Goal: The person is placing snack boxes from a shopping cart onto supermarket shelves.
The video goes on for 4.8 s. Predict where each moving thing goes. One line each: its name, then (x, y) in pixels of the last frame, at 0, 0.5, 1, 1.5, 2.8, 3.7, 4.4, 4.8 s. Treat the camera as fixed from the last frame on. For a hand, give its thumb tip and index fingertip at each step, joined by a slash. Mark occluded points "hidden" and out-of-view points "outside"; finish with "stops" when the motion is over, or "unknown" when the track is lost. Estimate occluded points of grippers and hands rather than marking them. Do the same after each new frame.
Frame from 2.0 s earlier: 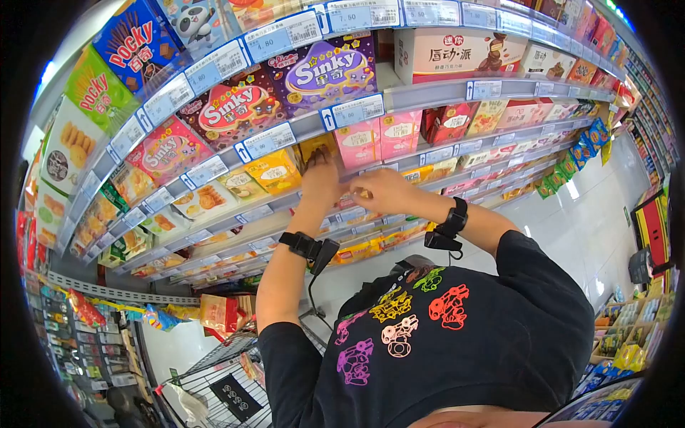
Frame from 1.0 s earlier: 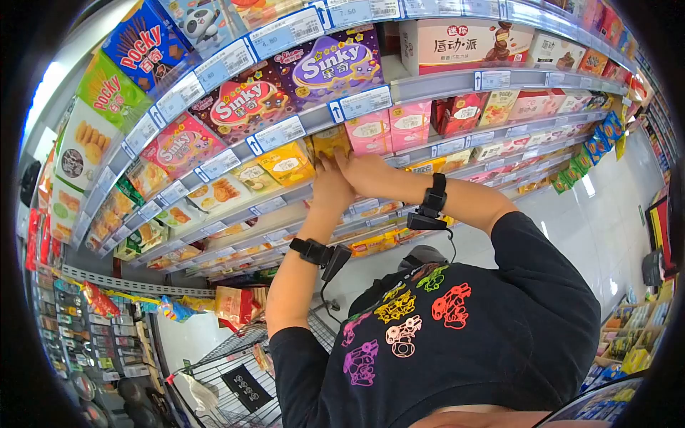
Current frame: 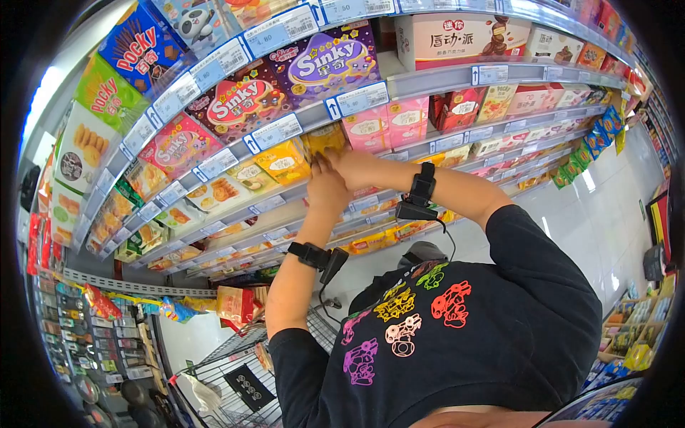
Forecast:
yellow Pejoy snack box: (325, 140) (322, 142) (319, 143) (313, 144) (339, 176) (332, 160) (318, 153) (320, 146)
left hand: (351, 182)/(329, 148) (346, 181)/(335, 152) (347, 179)/(334, 147) (345, 178)/(338, 153) (304, 192)/(301, 182) (296, 195)/(278, 174) (256, 184)/(232, 177) (258, 182)/(237, 177)
right hand: (344, 180)/(328, 151) (345, 179)/(326, 148) (341, 177)/(320, 140) (342, 177)/(316, 149) (386, 183)/(371, 171) (357, 166)/(349, 144) (345, 160)/(340, 138) (345, 144)/(344, 116)

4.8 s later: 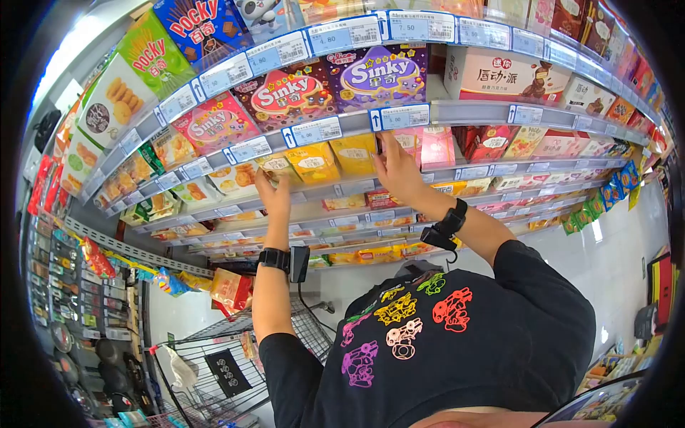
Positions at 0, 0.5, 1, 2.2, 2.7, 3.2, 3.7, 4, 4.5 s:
left hand: (284, 175)/(264, 166) (284, 174)/(264, 166) (286, 174)/(267, 165) (320, 192)/(306, 173) (408, 186)/(421, 155) (420, 173)/(435, 140) (418, 168)/(425, 128) (419, 167)/(423, 130) (417, 162)/(421, 125)
right hand: (379, 156)/(383, 129) (376, 149)/(378, 134) (378, 154)/(380, 131) (414, 146)/(422, 125) (417, 149)/(416, 127) (429, 150)/(419, 129) (443, 134)/(448, 118) (438, 129)/(440, 122) (456, 121)/(451, 124)

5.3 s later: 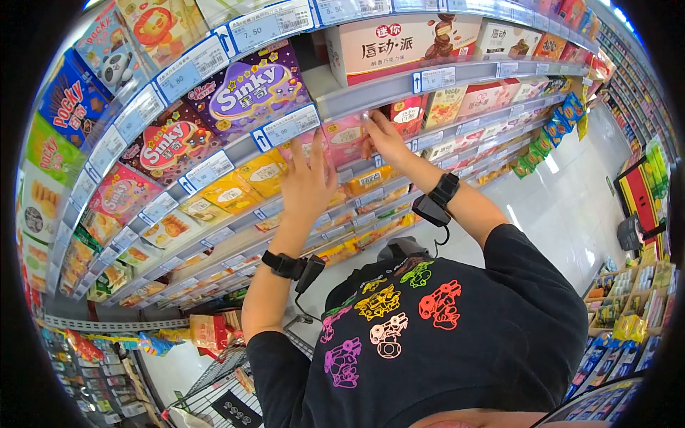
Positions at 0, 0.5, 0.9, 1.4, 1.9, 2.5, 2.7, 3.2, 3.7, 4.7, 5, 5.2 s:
left hand: (328, 165)/(317, 131) (339, 175)/(334, 137) (345, 181)/(343, 145) (368, 187)/(363, 165) (404, 248)/(393, 236) (433, 370)/(434, 369) (420, 402)/(421, 399) (426, 425)/(427, 420) outside outside (294, 420)/(296, 420) (282, 411)/(286, 410)
right hand: (365, 119)/(359, 117) (360, 126)/(357, 121) (359, 136)/(359, 126) (360, 145)/(365, 118) (399, 200)/(393, 174) (439, 296)/(438, 291) (389, 335)/(385, 332) outside outside (299, 416)/(306, 408) (302, 424)/(309, 419) (297, 416)/(306, 412)

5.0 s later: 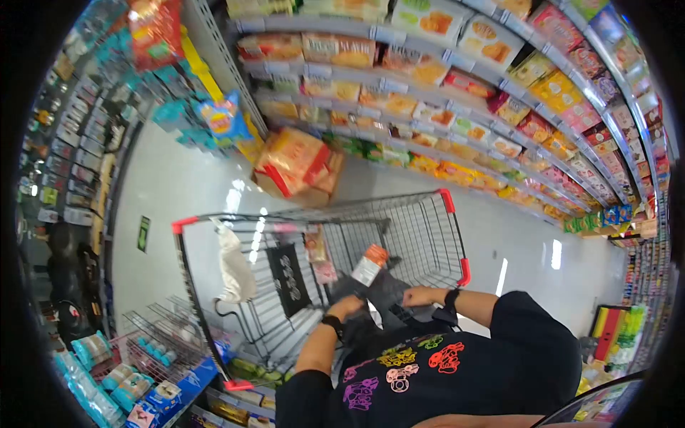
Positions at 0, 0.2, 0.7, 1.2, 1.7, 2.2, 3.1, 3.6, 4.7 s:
reddish-brown Pejoy snack box: (370, 264) (370, 264) (366, 268) (359, 270) (365, 274) (372, 275) (419, 237) (421, 423) (566, 377)
left hand: (363, 303)/(358, 305) (345, 289)/(347, 289) (357, 282)/(358, 283) (352, 280)/(350, 284) (355, 285)/(358, 288) (365, 290)/(367, 290) (387, 276)/(391, 270) outside (558, 388)/(578, 379)
right hand: (404, 306)/(406, 303) (389, 297)/(396, 295) (377, 264)/(381, 260) (372, 269)/(380, 258) (373, 274)/(377, 265) (381, 279)/(378, 271) (442, 215)/(441, 201) (438, 379)/(408, 356) (560, 366)/(563, 350)

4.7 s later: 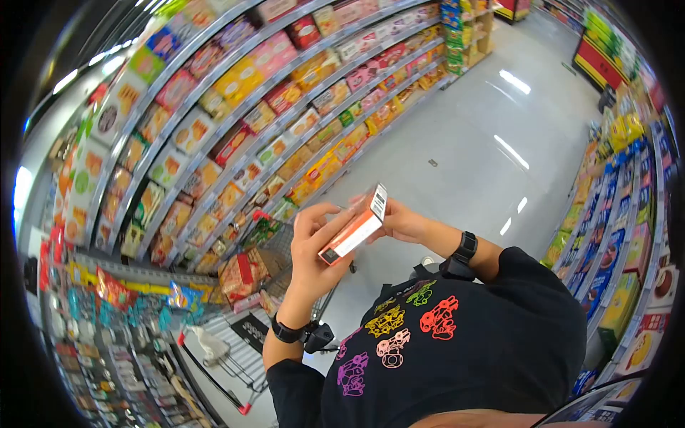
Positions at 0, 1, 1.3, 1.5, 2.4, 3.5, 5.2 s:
reddish-brown Pejoy snack box: (354, 226) (459, 123) (410, 53) (385, 43) outside outside outside
left hand: (347, 249)/(350, 212) (438, 161)/(437, 126) (409, 81)/(391, 48) (382, 66)/(365, 37) outside outside outside
right hand: (371, 216)/(354, 203) (468, 124)/(463, 115) (416, 58)/(419, 44) (389, 45)/(390, 34) outside outside (427, 79)/(424, 82)

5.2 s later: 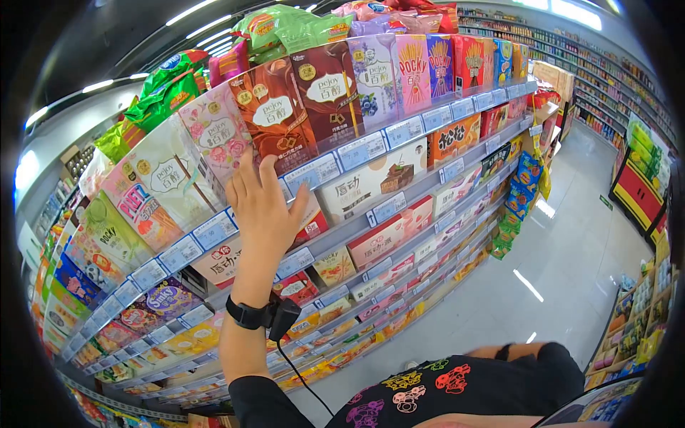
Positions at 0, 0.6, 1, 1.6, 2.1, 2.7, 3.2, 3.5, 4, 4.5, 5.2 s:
left hand: (296, 185)/(271, 153) (301, 181)/(294, 142) (302, 182)/(285, 146) (291, 180)/(274, 148) (296, 180)/(276, 150) (293, 183)/(268, 158) (362, 350)/(357, 340) outside outside outside outside
right hand: (463, 364)/(459, 361) (461, 371)/(459, 367) (426, 230)/(419, 219) (329, 148)/(320, 138) (327, 152)/(317, 140) (328, 158)/(312, 142) (332, 342)/(323, 335) (364, 411)/(363, 408) outside outside outside

